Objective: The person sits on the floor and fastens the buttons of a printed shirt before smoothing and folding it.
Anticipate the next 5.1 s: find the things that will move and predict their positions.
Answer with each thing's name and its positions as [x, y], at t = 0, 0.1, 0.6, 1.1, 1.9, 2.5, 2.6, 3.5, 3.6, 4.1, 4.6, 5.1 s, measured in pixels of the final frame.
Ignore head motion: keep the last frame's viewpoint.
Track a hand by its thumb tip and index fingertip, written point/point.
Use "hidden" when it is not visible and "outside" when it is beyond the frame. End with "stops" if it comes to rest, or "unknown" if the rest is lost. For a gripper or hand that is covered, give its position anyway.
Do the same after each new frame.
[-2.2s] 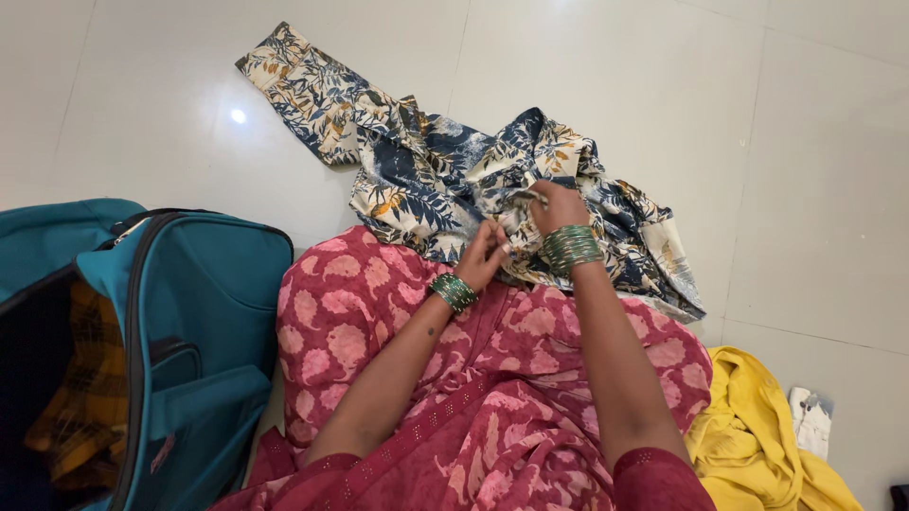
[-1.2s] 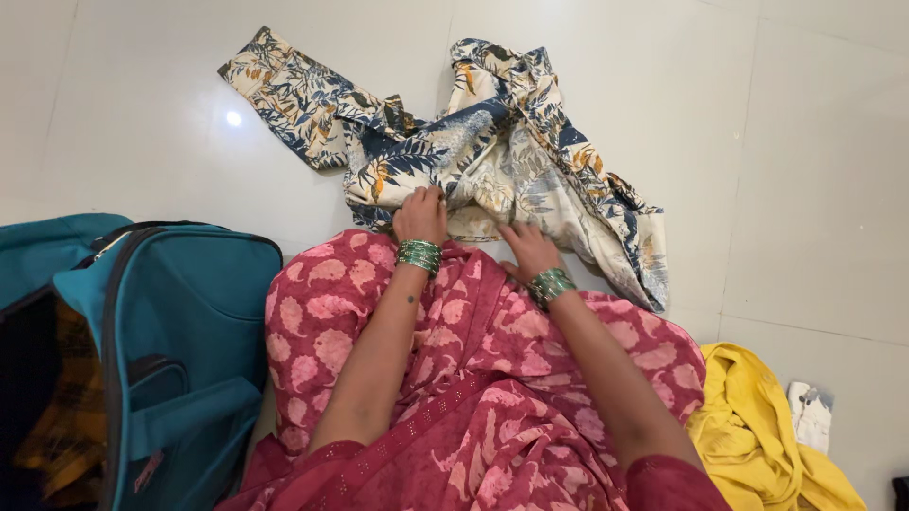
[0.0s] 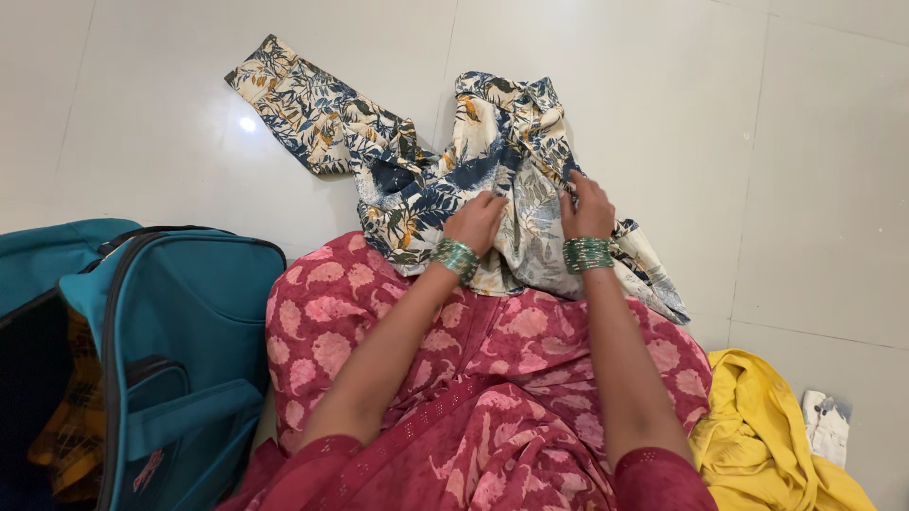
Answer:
left hand: [499, 212]/[501, 203] [500, 207]/[507, 193] [490, 206]/[492, 199] [496, 204]/[496, 197] [503, 234]/[504, 227] [504, 231]/[504, 224] [504, 231]/[504, 224] [503, 232]/[506, 225] [503, 232]/[506, 225] [502, 231]/[506, 225] [504, 231]/[504, 226] [499, 231]/[497, 217]
right hand: [564, 193]/[571, 175] [562, 195]/[565, 182] [521, 228]/[529, 222] [533, 211]/[537, 210] [523, 232]/[530, 230] [515, 231]/[517, 227] [516, 231]/[519, 225] [516, 235]/[515, 231] [515, 236]/[516, 230] [515, 233]/[518, 226] stops

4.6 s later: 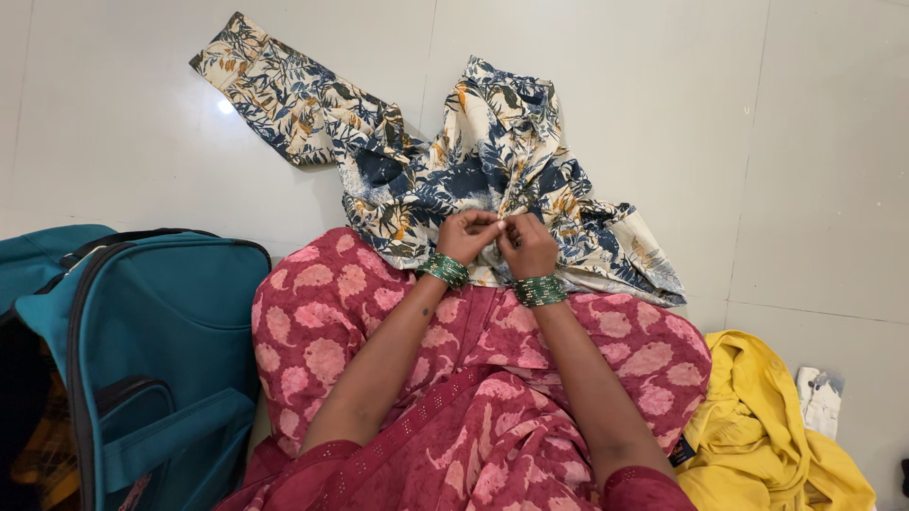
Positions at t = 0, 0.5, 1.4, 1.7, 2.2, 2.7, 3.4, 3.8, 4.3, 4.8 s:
leaf-print shirt: [476, 176] [476, 178] [478, 180] [477, 182] [483, 121] [495, 124] [522, 159] [503, 200] [486, 177] [493, 177]
left hand: [496, 225]/[496, 220] [491, 224]/[488, 210] [514, 245]/[512, 236] [520, 255]/[517, 241] [493, 227]/[484, 189] [465, 228]/[477, 202] [516, 238]/[511, 200] [487, 257]/[476, 249] [494, 251]/[476, 210] [470, 242]/[458, 210]
right hand: [501, 230]/[506, 226] [500, 230]/[503, 224] [518, 187]/[552, 169] [526, 161]/[552, 132] [590, 11]/outside [532, 254]/[534, 211] [684, 242]/[667, 207] [633, 262]/[636, 240] [608, 239]/[639, 220] [586, 282]/[575, 257]

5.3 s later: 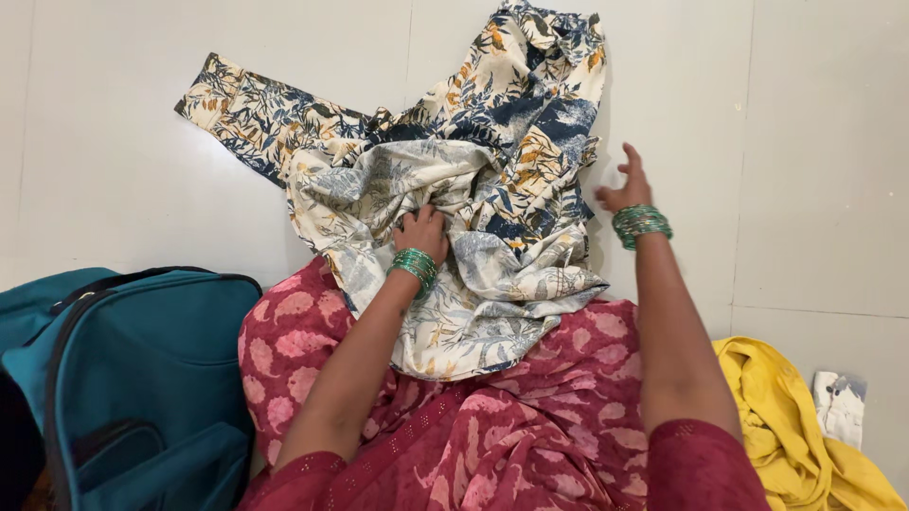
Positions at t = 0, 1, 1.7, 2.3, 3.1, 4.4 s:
leaf-print shirt: [476, 177] [531, 185] [560, 199] [533, 168] [533, 138] [536, 140]
left hand: [442, 240]/[439, 219] [462, 207]/[466, 189] [477, 180]/[474, 170] [439, 125]/[402, 80] [455, 263]/[466, 230] [426, 162]/[412, 118]
right hand: [607, 194]/[624, 153] [614, 242]/[634, 189] [707, 326]/[713, 312] [597, 75]/[602, 74] [532, 293]/[543, 283] [567, 231]/[582, 214]

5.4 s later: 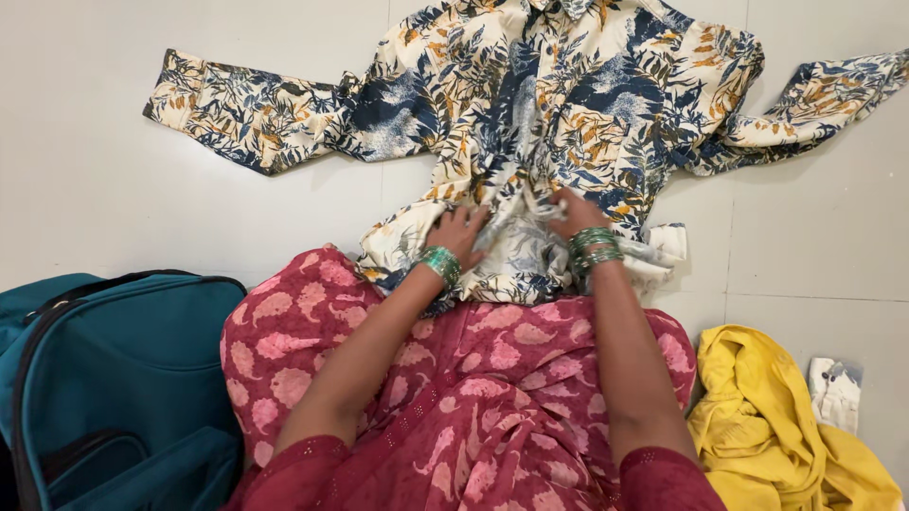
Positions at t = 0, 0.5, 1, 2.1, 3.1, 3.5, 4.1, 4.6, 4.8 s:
leaf-print shirt: [528, 135] [522, 140] [520, 142] [524, 145] [519, 143] [522, 141] [522, 150] [526, 161] [525, 161]
left hand: [485, 257]/[487, 204] [470, 266]/[480, 244] [505, 266]/[512, 252] [487, 260]/[499, 224] [507, 199]/[509, 186] [502, 196]/[509, 182] [505, 219]/[503, 211] [508, 233]/[510, 226] [508, 232]/[511, 227]
right hand: [546, 221]/[557, 198] [542, 255]/[549, 249] [522, 211]/[527, 195] [531, 262]/[526, 254] [525, 196]/[530, 192] [521, 195]/[531, 190] [513, 217]/[519, 209] [520, 236]/[523, 227] [523, 229]/[524, 226]

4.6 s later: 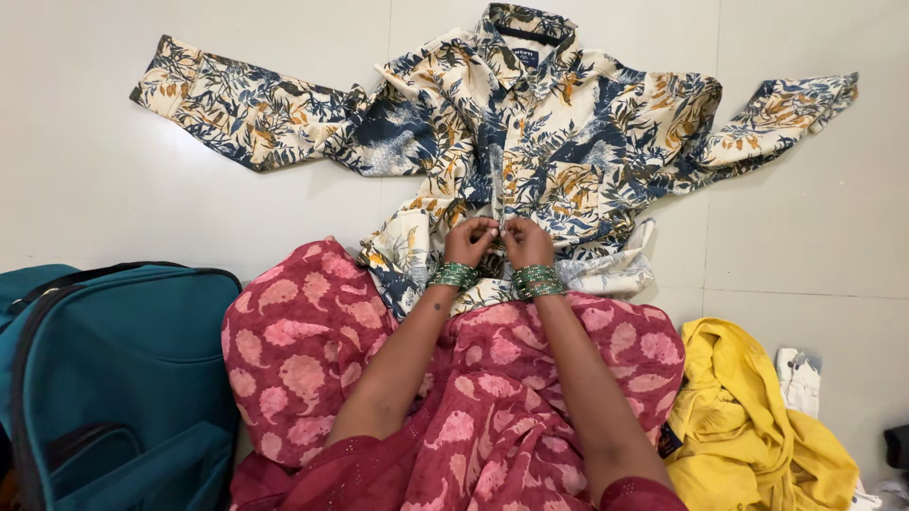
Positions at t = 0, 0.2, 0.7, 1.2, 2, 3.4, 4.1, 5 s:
left hand: [494, 232]/[496, 225] [494, 231]/[496, 227] [491, 230]/[494, 224] [492, 230]/[494, 225] [491, 230]/[493, 224] [488, 226]/[480, 213] [487, 224]/[478, 211] [485, 220]/[478, 205]

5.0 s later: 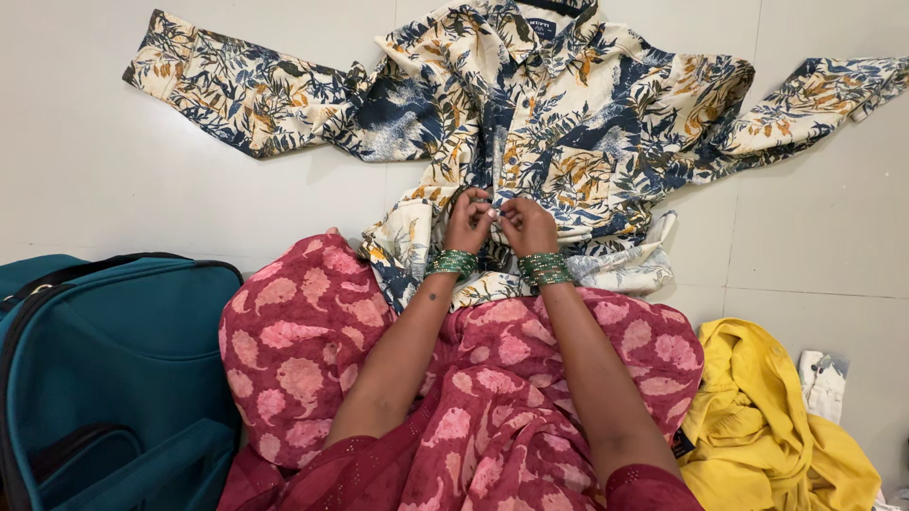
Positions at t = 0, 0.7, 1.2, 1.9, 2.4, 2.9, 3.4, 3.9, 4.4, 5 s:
leaf-print shirt: [517, 148] [511, 125] [498, 109] [510, 133] [520, 142] [510, 150] [514, 133] stops
left hand: [493, 213]/[486, 197] [488, 206]/[484, 160] [476, 219]/[469, 193] [454, 244]/[460, 230] [463, 253]/[463, 247] [469, 270]/[459, 266] [481, 242]/[494, 217] [489, 234]/[488, 222] [487, 229]/[493, 214] [491, 223]/[490, 217]
right hand: [501, 220]/[505, 209] [519, 194]/[510, 163] [514, 165]/[502, 128] [509, 259]/[506, 229] [505, 253]/[504, 246] [505, 265]/[508, 256] [515, 247]/[512, 233] [506, 225]/[511, 219] [512, 229]/[515, 224] [516, 220]/[523, 216]

